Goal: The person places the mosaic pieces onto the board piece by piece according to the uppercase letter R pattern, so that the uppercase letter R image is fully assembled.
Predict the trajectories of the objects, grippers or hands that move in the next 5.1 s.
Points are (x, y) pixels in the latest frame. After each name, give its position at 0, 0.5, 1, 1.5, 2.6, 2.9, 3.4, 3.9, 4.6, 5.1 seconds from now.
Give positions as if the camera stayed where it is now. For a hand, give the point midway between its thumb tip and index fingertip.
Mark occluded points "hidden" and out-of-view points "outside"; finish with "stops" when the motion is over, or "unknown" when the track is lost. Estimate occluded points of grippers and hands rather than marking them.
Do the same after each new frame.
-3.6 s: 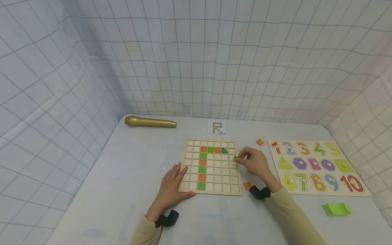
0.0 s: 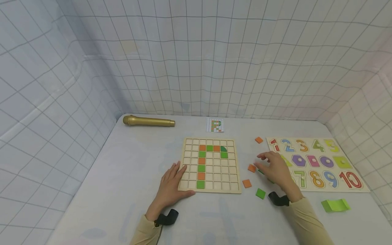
dark green quarter-circle tile: (261, 171) (262, 168) (262, 167) (262, 168) (241, 163) (230, 161) (224, 162) stops
right hand: (250, 161) (252, 166) (253, 169) (254, 169) (235, 160) (224, 157) (219, 159) (220, 160) (220, 162) (223, 162)

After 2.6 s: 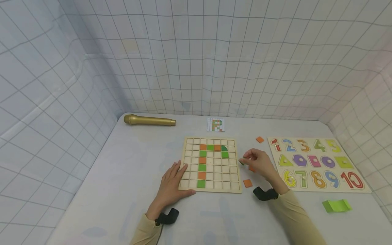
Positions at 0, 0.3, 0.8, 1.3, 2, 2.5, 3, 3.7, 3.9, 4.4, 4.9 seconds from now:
dark green quarter-circle tile: (242, 163) (231, 161) (225, 162) stops
right hand: (236, 160) (225, 157) (220, 158) (220, 160) (221, 162) (224, 162) (248, 160) (262, 166) (263, 169) (264, 175) (264, 178)

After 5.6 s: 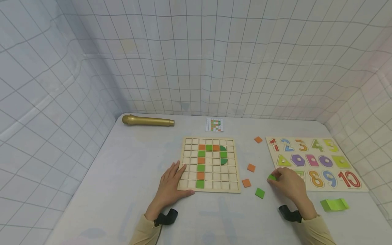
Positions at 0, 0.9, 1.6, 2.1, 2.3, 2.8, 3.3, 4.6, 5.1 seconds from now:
light green square tile: (271, 178) (265, 174) (224, 160) (210, 160) stops
right hand: (264, 180) (257, 175) (218, 160) (204, 160) (203, 160) (203, 161) (203, 161) (237, 157) (243, 163)

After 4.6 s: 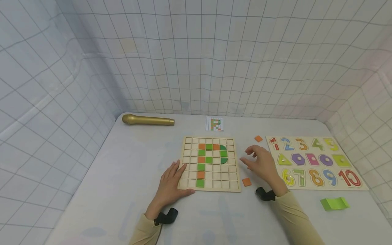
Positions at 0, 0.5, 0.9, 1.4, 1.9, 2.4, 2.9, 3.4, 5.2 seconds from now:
orange square tile: (250, 167) (250, 167) (251, 166) (252, 166) (251, 166) (252, 166) (243, 161) (221, 158) (217, 161)
right hand: (237, 156) (242, 163) (244, 165) (244, 167) (244, 167) (244, 167) (237, 163) (216, 160) (210, 160)

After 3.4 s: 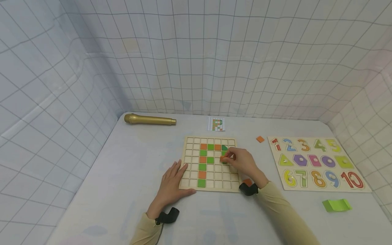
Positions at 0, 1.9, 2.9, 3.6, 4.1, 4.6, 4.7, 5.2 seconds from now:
right hand: (217, 160) (212, 160) (237, 135) (252, 136) (254, 139) (255, 140) (255, 140) (250, 138)

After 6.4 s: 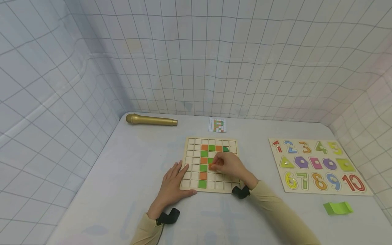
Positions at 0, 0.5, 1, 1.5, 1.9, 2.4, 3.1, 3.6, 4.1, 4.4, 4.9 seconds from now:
light green square tile: (262, 194) (262, 194) (262, 194) (262, 194) (262, 194) (262, 194) (262, 194) (262, 192) (263, 191) (264, 190) (252, 182)
right hand: (206, 167) (205, 167) (205, 168) (212, 166) (231, 169) (246, 179) (250, 188) (252, 192) (253, 192) (254, 190) (244, 183)

